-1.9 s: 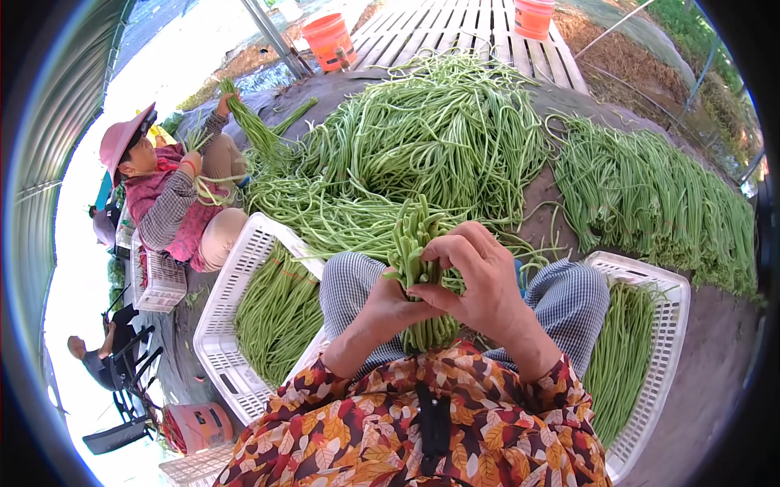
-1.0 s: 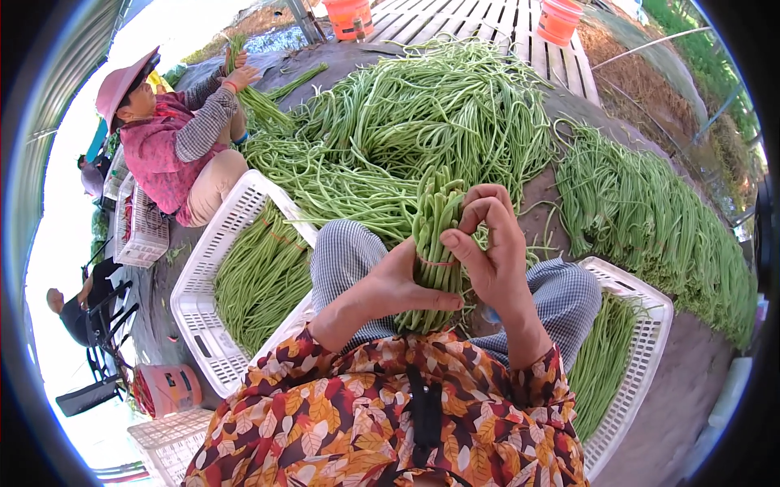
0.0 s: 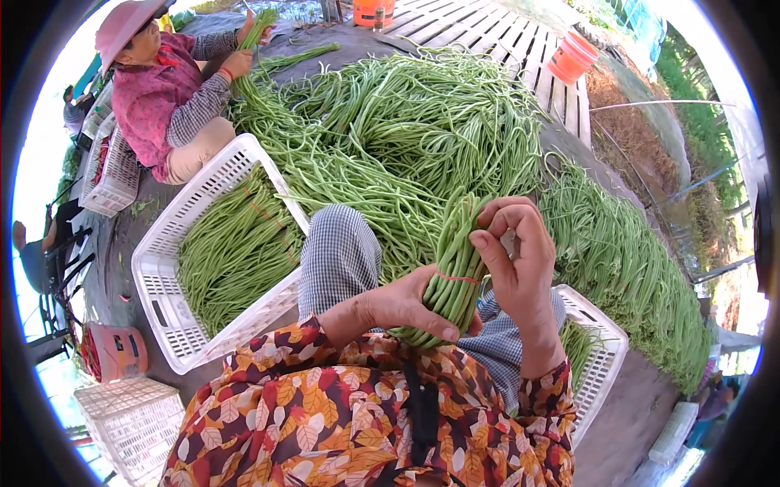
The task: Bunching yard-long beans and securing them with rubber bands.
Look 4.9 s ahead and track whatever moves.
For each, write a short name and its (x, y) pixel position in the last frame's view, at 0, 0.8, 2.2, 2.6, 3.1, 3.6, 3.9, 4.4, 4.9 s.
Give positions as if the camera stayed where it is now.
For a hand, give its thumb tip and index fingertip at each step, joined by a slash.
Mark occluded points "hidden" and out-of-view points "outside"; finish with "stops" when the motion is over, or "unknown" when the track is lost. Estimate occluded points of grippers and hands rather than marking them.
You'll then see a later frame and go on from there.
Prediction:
bunch of yard-long beans with red rubber band: (453, 280) (454, 281) (417, 236) (389, 217) (306, 217) (300, 226) stops
left hand: (458, 340)/(482, 303) (470, 328)/(465, 262) (419, 194)/(432, 186) (394, 194)/(419, 172) (228, 169)/(259, 146) (203, 185)/(232, 163) (202, 184)/(231, 161) (202, 183)/(232, 159) (211, 179)/(242, 156)
right hand: (472, 237)/(496, 230) (468, 285)/(473, 270) (420, 277)/(408, 257) (404, 244)/(393, 230) (428, 251)/(416, 241) (429, 248)/(422, 246) (387, 261)/(394, 239) (397, 273)/(402, 268) (399, 272)/(393, 276)

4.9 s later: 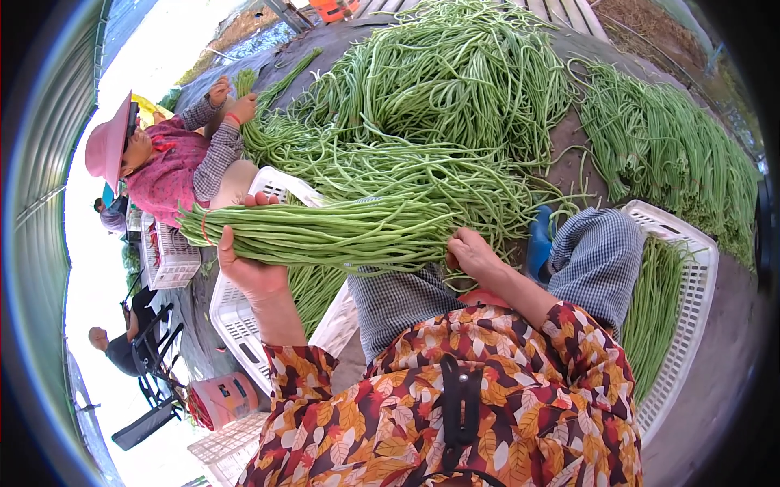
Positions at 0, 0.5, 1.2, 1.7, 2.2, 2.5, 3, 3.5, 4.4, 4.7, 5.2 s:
bunch of yard-long beans with red rubber band: (329, 234) (328, 231) (317, 232) (291, 236) (279, 242) (305, 239) (311, 248) (305, 247) (303, 250) (306, 247) (292, 238)
single yard-long bean: hidden hidden hidden hidden hidden hidden hidden hidden (466, 252) (658, 83) hidden
left hand: (226, 231)/(245, 199) (217, 224)/(236, 196) (219, 228)/(238, 196) (228, 231)/(242, 196) (220, 240)/(256, 207) (228, 231)/(268, 207) (238, 233)/(253, 217) (236, 234)/(252, 216) (221, 242)/(242, 226) (220, 234)/(241, 220) (217, 218)/(245, 199)
right hand: (452, 244)/(449, 249) (478, 235)/(485, 232) (466, 211)/(466, 201) (340, 247)/(339, 232) (301, 247)/(311, 234) (392, 258)/(407, 252) (484, 132)/(486, 125) (385, 248)/(387, 238) (500, 257)/(503, 252) (664, 83)/(652, 74) (361, 259)/(349, 174)

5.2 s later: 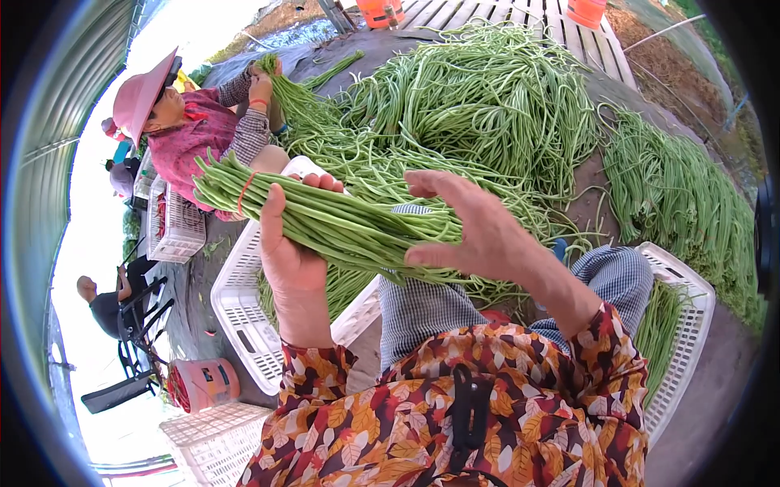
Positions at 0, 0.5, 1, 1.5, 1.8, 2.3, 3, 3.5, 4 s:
bunch of yard-long beans with red rubber band: (341, 226) (396, 160) (469, 195) (421, 187) (391, 205) (394, 216) (369, 235) stops
left hand: (266, 191)/(299, 178) (387, 151)/(384, 112) (483, 180)/(486, 128) (367, 104)/(371, 108) (315, 131)/(323, 134) (343, 165)/(362, 157) (332, 202)/(354, 188) (266, 201)/(296, 195) (271, 194)/(298, 179)
right hand: (412, 256)/(413, 173) (420, 233)/(435, 175) (491, 286)/(460, 263) (501, 244)/(487, 230) (484, 250)/(474, 235) (432, 238)/(435, 222) (397, 244)/(407, 232) (559, 248)/(564, 248) (447, 240)/(440, 221)

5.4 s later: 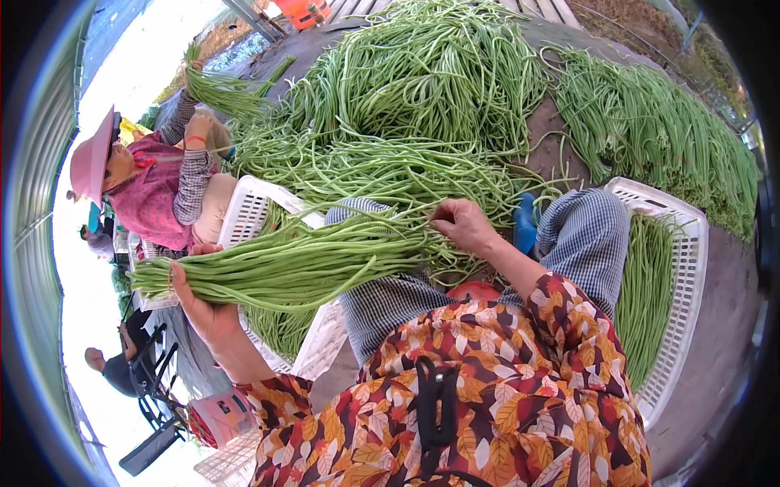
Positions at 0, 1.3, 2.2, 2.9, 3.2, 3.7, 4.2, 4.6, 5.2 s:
bunch of yard-long beans with red rubber band: (292, 265) (284, 253) (307, 215) (507, 92) (556, 90) (560, 120) (551, 176) (633, 272) (648, 312)
left hand: (172, 265)/(194, 248) (180, 251)/(201, 234) (224, 207)/(222, 190) (447, 81)/(478, 29) (520, 190)/(531, 138) (546, 224)/(567, 171) (504, 270)/(517, 246) (634, 246)/(647, 225) (479, 133)/(501, 110)
right hand: (435, 223)/(434, 219) (392, 264)/(394, 254) (409, 233)/(409, 190) (483, 121)/(447, 81) (574, 21)/outside (581, 43)/(554, 33) (688, 208)/(679, 176) (677, 344)/(676, 332) (639, 391)/(634, 393)

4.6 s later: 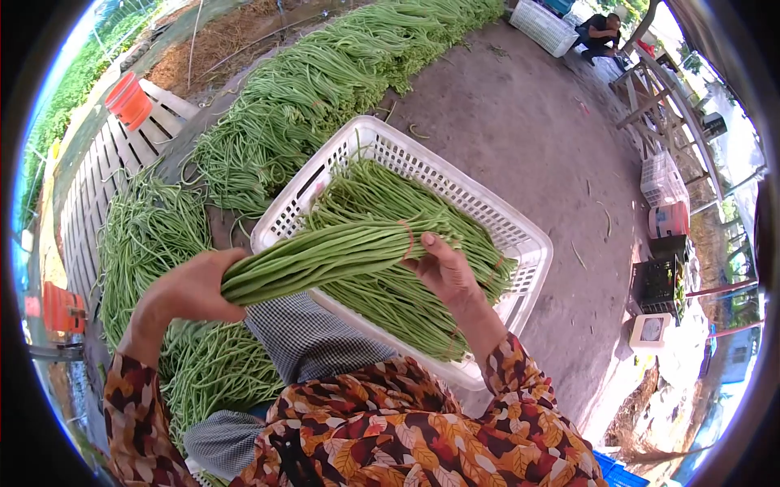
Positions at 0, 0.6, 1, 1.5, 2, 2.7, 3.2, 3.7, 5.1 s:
bunch of yard-long beans with red rubber band: (335, 253) (421, 212) stops
left hand: (245, 311)/(252, 268) (173, 339)/(164, 311) (178, 430)/(171, 424) (177, 429)/(175, 428) (179, 425)/(175, 422) (178, 428)/(179, 429) (181, 429)/(181, 429) (186, 436)/(187, 438) (174, 419)/(175, 421)
right hand: (423, 234)/(416, 225) (505, 238)/(507, 240) (511, 241)/(519, 254) (510, 256)/(525, 263) (432, 228)/(456, 208) (440, 209)/(445, 202) (418, 199)/(419, 182) (352, 179)/(367, 153) (456, 235)/(471, 214)

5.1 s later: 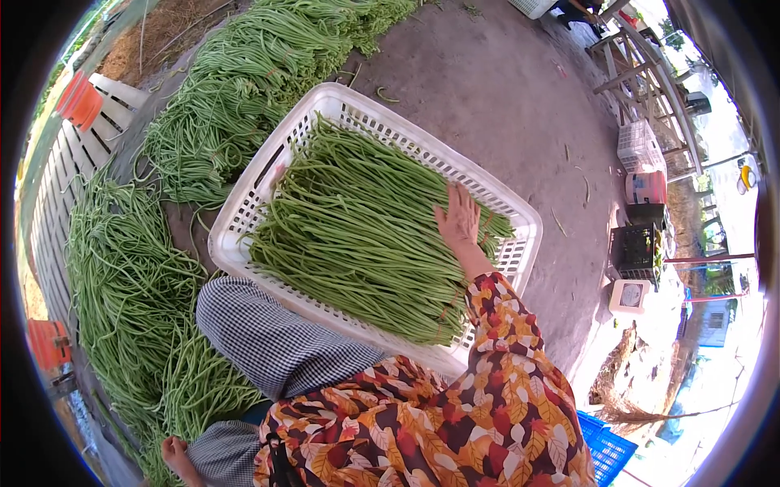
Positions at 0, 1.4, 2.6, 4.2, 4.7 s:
left hand: (172, 437)/(173, 438) (186, 450)/(185, 449) (187, 433)/(182, 432) (167, 371)/(156, 360) (175, 376)/(164, 362)
right hand: (438, 208)/(454, 185) (389, 199)/(405, 169) (340, 208)/(336, 174) (94, 223)/(98, 211) (113, 220)/(113, 202)

